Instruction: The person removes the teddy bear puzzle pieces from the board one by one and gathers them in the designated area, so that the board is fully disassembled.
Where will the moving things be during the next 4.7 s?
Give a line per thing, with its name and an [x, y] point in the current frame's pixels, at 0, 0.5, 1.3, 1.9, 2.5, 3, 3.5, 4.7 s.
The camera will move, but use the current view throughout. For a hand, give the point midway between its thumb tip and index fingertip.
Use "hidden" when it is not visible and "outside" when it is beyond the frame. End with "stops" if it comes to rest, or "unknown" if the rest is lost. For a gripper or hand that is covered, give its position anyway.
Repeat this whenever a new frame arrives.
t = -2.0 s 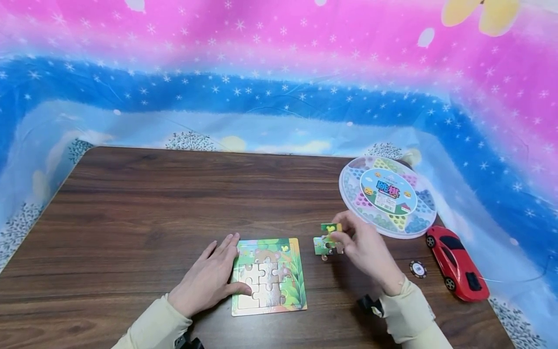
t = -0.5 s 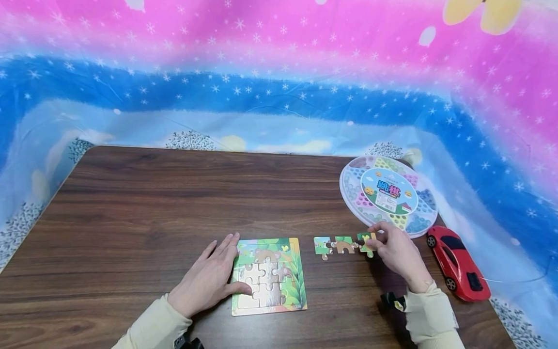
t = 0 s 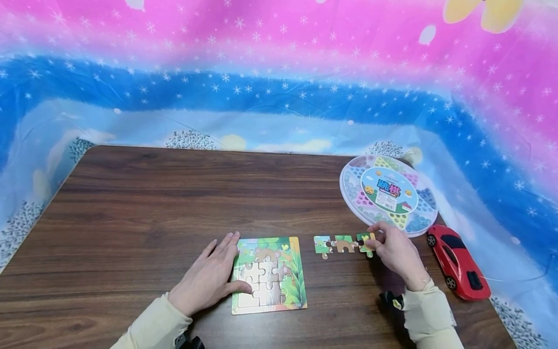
right hand: [357, 233] [361, 236] [361, 237] [360, 237] [348, 234] [326, 241] [304, 246] [267, 258]

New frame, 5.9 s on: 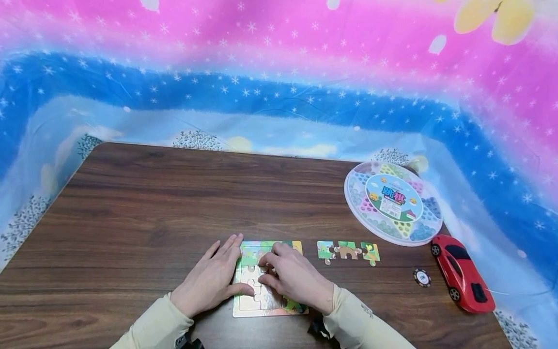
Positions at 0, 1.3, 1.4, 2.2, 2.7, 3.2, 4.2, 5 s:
brown and green bear arm puzzle piece: [252, 276] [252, 276] [252, 276] [252, 276] [252, 276] [251, 275] [252, 277] [264, 271]

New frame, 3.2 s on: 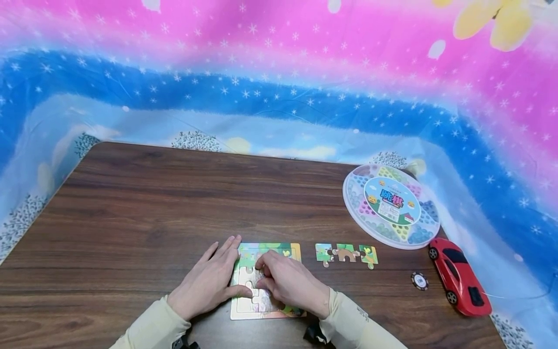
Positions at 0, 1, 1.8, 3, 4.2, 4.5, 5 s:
brown and green bear arm puzzle piece: [249, 277] [250, 279] [262, 274] [326, 264] [328, 273] stops
right hand: [252, 272] [252, 274] [264, 270] [323, 255] [325, 264] stops

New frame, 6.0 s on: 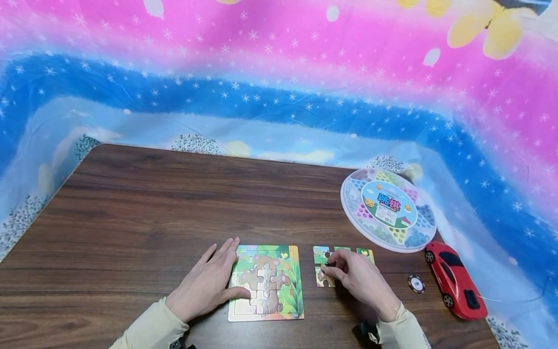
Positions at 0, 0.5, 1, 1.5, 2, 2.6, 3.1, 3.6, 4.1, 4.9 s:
right hand: [318, 263] [310, 264] [302, 263] [288, 266] [277, 268] [268, 272] [265, 274] [264, 278] stops

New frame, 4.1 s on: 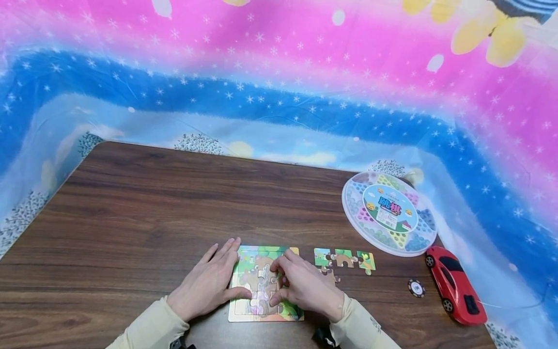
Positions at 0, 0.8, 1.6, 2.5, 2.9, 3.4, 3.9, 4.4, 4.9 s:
brown bear torso puzzle piece: [268, 280] [268, 280] [269, 280] [269, 280] [266, 279] [265, 276] [283, 270] [313, 262] [343, 260]
right hand: [266, 282] [266, 280] [265, 279] [266, 279] [266, 278] [266, 273] [279, 266] [307, 257] [340, 254]

